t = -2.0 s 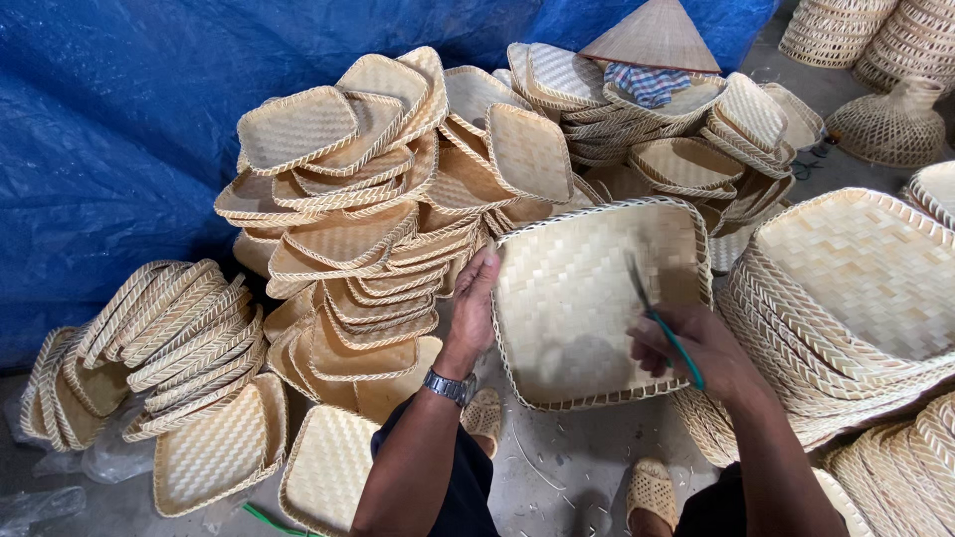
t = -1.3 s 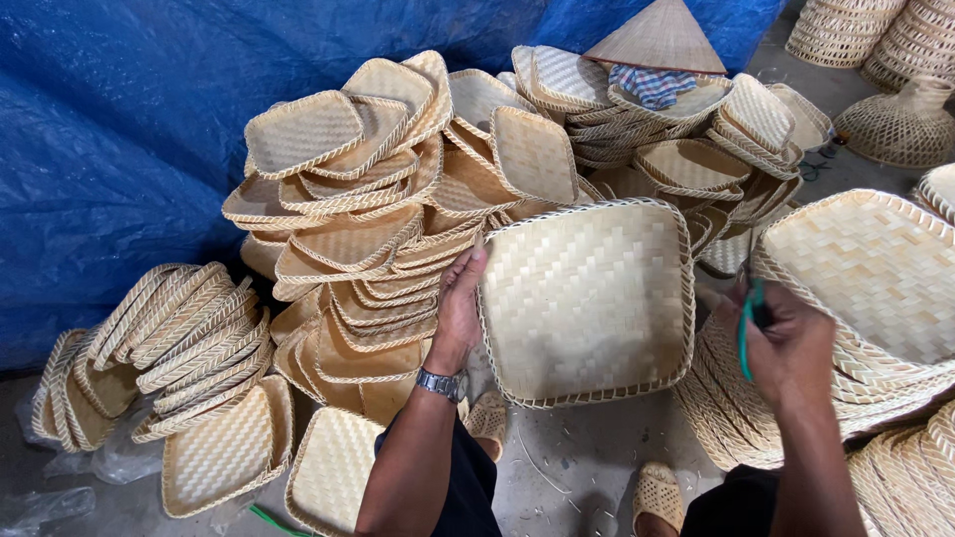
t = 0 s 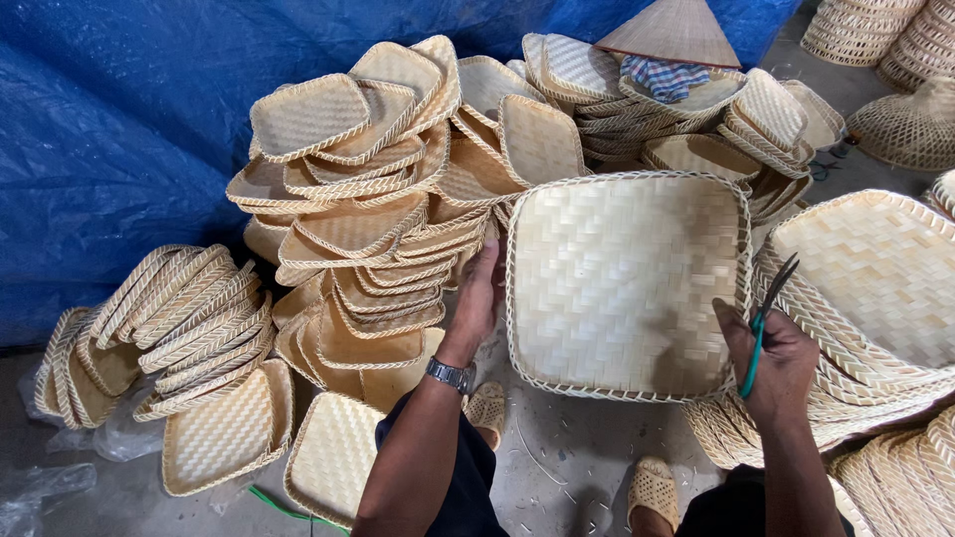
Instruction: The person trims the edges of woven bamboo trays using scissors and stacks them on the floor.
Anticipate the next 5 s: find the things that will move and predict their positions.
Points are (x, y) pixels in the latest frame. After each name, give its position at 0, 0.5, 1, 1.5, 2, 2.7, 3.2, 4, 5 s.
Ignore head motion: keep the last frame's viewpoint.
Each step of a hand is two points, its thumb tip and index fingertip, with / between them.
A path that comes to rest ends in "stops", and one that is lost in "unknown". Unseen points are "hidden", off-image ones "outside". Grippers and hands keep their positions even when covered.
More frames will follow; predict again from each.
green-handled scissors: (760, 318) (692, 308) (672, 273) (652, 288) (737, 339) (734, 337) (754, 335) (764, 309) (761, 303)
square woven bamboo tray: (628, 286) (617, 301) (619, 306) (620, 305) (607, 269) (609, 269) (634, 261) (626, 240) (604, 241)
left hand: (492, 233)/(517, 244) (529, 252)/(546, 248) (542, 264)/(555, 250) (543, 269)/(557, 260) (493, 233)/(522, 232) (633, 349)/(626, 295) (578, 296)/(580, 264) (606, 332)/(629, 308) (589, 303)/(617, 293)
right hand: (721, 315)/(724, 339) (681, 329)/(707, 316) (649, 291)/(700, 304) (638, 304)/(679, 307) (709, 336)/(729, 338) (729, 319)/(742, 334) (747, 320)/(752, 335) (732, 310)/(727, 316) (723, 293)/(719, 298)

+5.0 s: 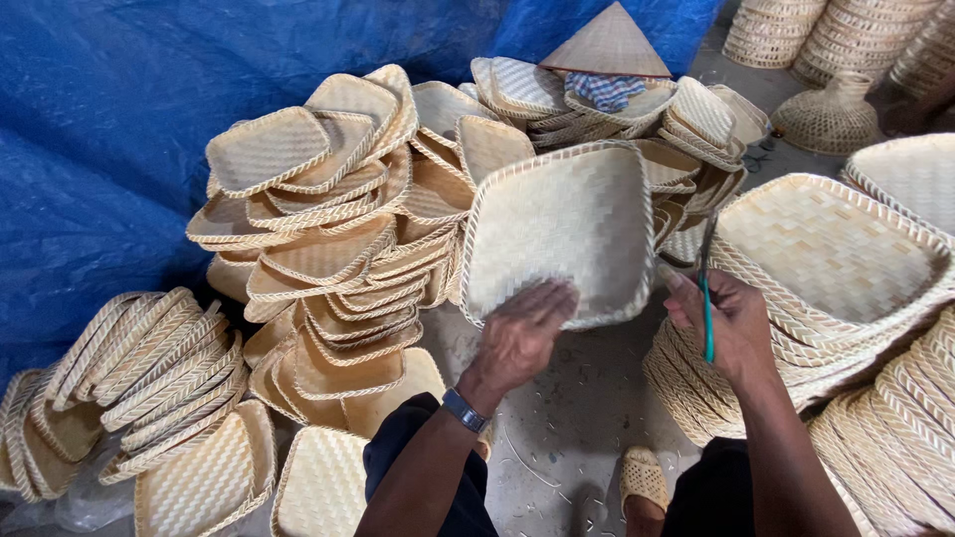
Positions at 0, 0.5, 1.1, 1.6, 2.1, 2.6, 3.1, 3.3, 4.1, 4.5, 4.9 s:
green-handled scissors: (704, 283) (809, 343) outside outside outside outside hidden hidden (639, 392) (643, 317) (681, 296)
square woven bamboo tray: (560, 239) (690, 241) outside (796, 511) (784, 502) (787, 499) (806, 487) stops
square woven bamboo tray: (325, 486) (325, 486) (325, 486) (325, 486) (325, 486) (325, 486) (325, 486) (314, 491) (273, 487) (367, 288) (591, 245)
left hand: (553, 302)/(578, 289) (619, 373)/(618, 326) (577, 296)/(577, 265) (569, 302)/(574, 277) (548, 310)/(552, 287) (523, 293)/(525, 273) (357, 421)/(335, 414) (382, 474)/(342, 469) (313, 491)/(310, 488) (401, 415)/(412, 386) (531, 359)/(534, 326)
right hand: (671, 279)/(669, 284) (801, 325)/(794, 325) outside outside outside outside (727, 476)/(748, 477) (685, 440)/(702, 429) (631, 408)/(647, 395) (623, 331)/(619, 324) (646, 294)/(642, 287)

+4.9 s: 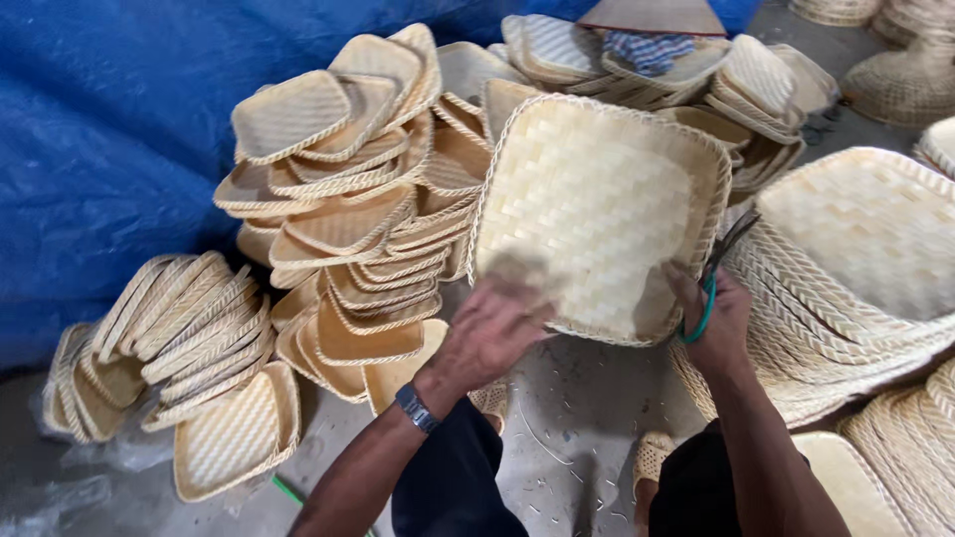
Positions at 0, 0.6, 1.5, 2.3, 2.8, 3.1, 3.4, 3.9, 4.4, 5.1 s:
green-handled scissors: (709, 276) (722, 282) (727, 274) (755, 277) (745, 282) (757, 281) (753, 278) (746, 281) (750, 282) (783, 289)
square woven bamboo tray: (600, 219) (645, 193) (596, 210) (595, 254) (608, 273) (607, 259) (605, 254) (604, 247) (614, 246) (641, 230)
left hand: (542, 333)/(545, 300) (475, 237)/(506, 219) (443, 241)/(477, 218) (451, 238)/(481, 224) (619, 362)/(615, 309) (560, 296)/(567, 277) (489, 263)/(499, 249) (498, 258)/(508, 245) (548, 297)/(554, 275) (578, 325)/(595, 291)
right hand: (671, 273)/(668, 265) (681, 273)/(685, 259) (685, 273)/(690, 281) (720, 265)/(716, 273) (714, 271)/(707, 280) (726, 268)/(717, 275) (719, 278)/(716, 285) (701, 291)/(708, 281) (718, 274)/(712, 286) (752, 299)/(756, 296)

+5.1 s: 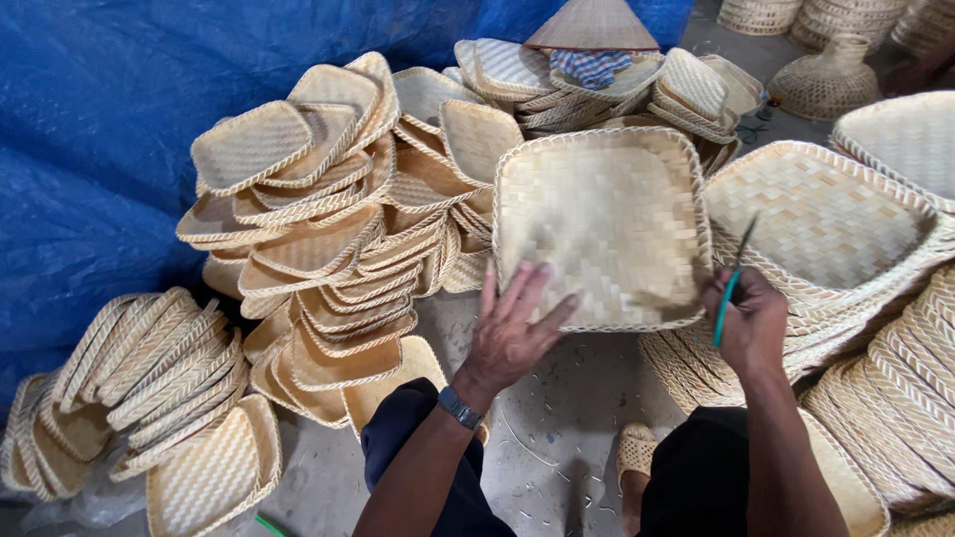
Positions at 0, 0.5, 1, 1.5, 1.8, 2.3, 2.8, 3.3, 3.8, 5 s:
green-handled scissors: (734, 276) outside outside outside outside outside outside hidden hidden (650, 357)
square woven bamboo tray: (603, 230) outside (851, 516) (820, 446) (811, 440) (811, 434) (815, 437) (804, 418) stops
left hand: (551, 325)/(564, 290) (542, 303)/(530, 257) (561, 308)/(560, 276) (550, 316)/(554, 288) (547, 321)/(550, 294) (547, 329)/(552, 299) (544, 333)/(550, 303) (528, 324)/(525, 283) (364, 441)/(340, 438) (335, 447)/(337, 453)
right hand: (708, 288)/(711, 285) outside outside (824, 536)/outside (802, 533)/outside (803, 525)/outside (811, 525)/outside (669, 458)/(676, 471) (572, 375)/(587, 374) (644, 363)/(654, 361)

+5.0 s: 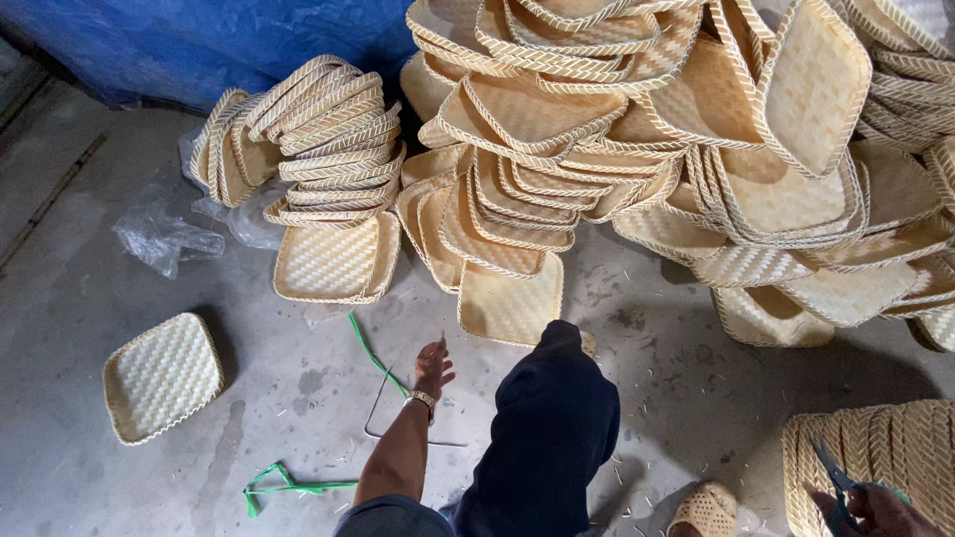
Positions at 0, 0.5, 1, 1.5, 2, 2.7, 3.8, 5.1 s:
green-handled scissors: (840, 482) (845, 492) (846, 492) (925, 445) outside outside outside outside
square woven bamboo tray: (510, 298) (515, 299) (417, 361) (558, 184) (925, 221) (833, 298) (795, 270) (885, 216)
left hand: (446, 332)/(443, 335) (488, 305)/(477, 314) (360, 356)/(363, 362) (434, 236)/(444, 222) (736, 236)/(748, 226) (892, 366)/(907, 278) (719, 203)/(730, 187) (722, 215)/(749, 202)
right hand: (825, 481)/(842, 489) (831, 498)/(851, 509) (819, 495)/(854, 495) (878, 444)/(898, 438) outside outside outside outside

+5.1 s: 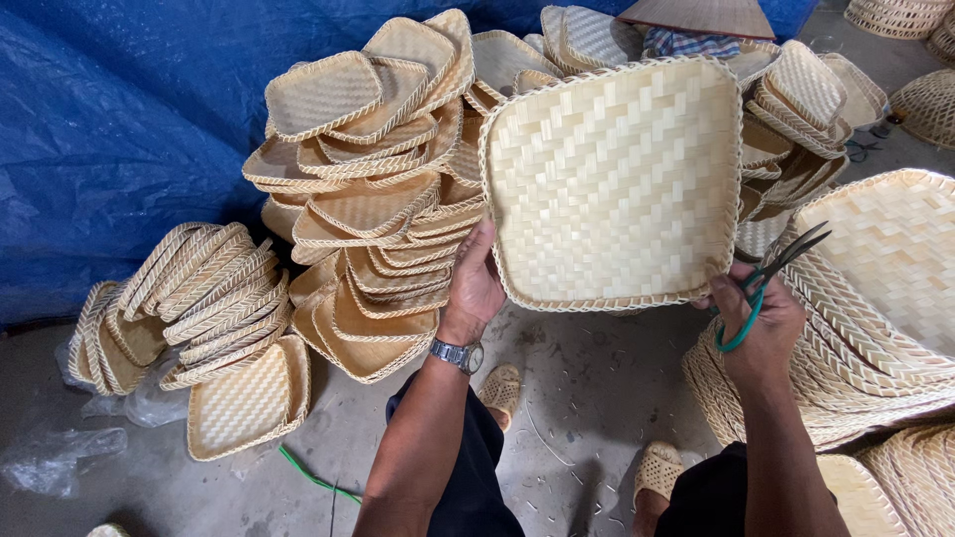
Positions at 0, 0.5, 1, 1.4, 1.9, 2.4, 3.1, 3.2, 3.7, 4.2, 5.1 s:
green-handled scissors: (760, 280) (751, 286) (754, 284) (753, 283) (770, 280) (777, 286) (734, 311) (689, 320) (647, 308) (760, 311) (748, 293)
square woven bamboo tray: (612, 185) (604, 187) (593, 180) (595, 183) (629, 206) (632, 257) (584, 270) (578, 268) (575, 274) (585, 240) (615, 201)
left hand: (483, 226)/(500, 210) (483, 224)/(499, 212) (475, 221)/(493, 211) (478, 223)/(491, 210) (492, 235)/(521, 209) (513, 268)/(518, 197) (554, 286)/(554, 249) (548, 282)/(552, 250) (547, 290)/(560, 258) (532, 262)/(517, 237) (502, 242)/(514, 227)
right hand: (719, 280)/(717, 270) (710, 285)/(712, 279) (715, 278)/(711, 275) (719, 276)/(711, 273) (731, 274)/(722, 286) (747, 286)/(750, 286) (726, 317)/(751, 312) (690, 327)/(710, 308) (650, 325)/(670, 325) (719, 297)/(750, 297) (703, 291)/(702, 282)

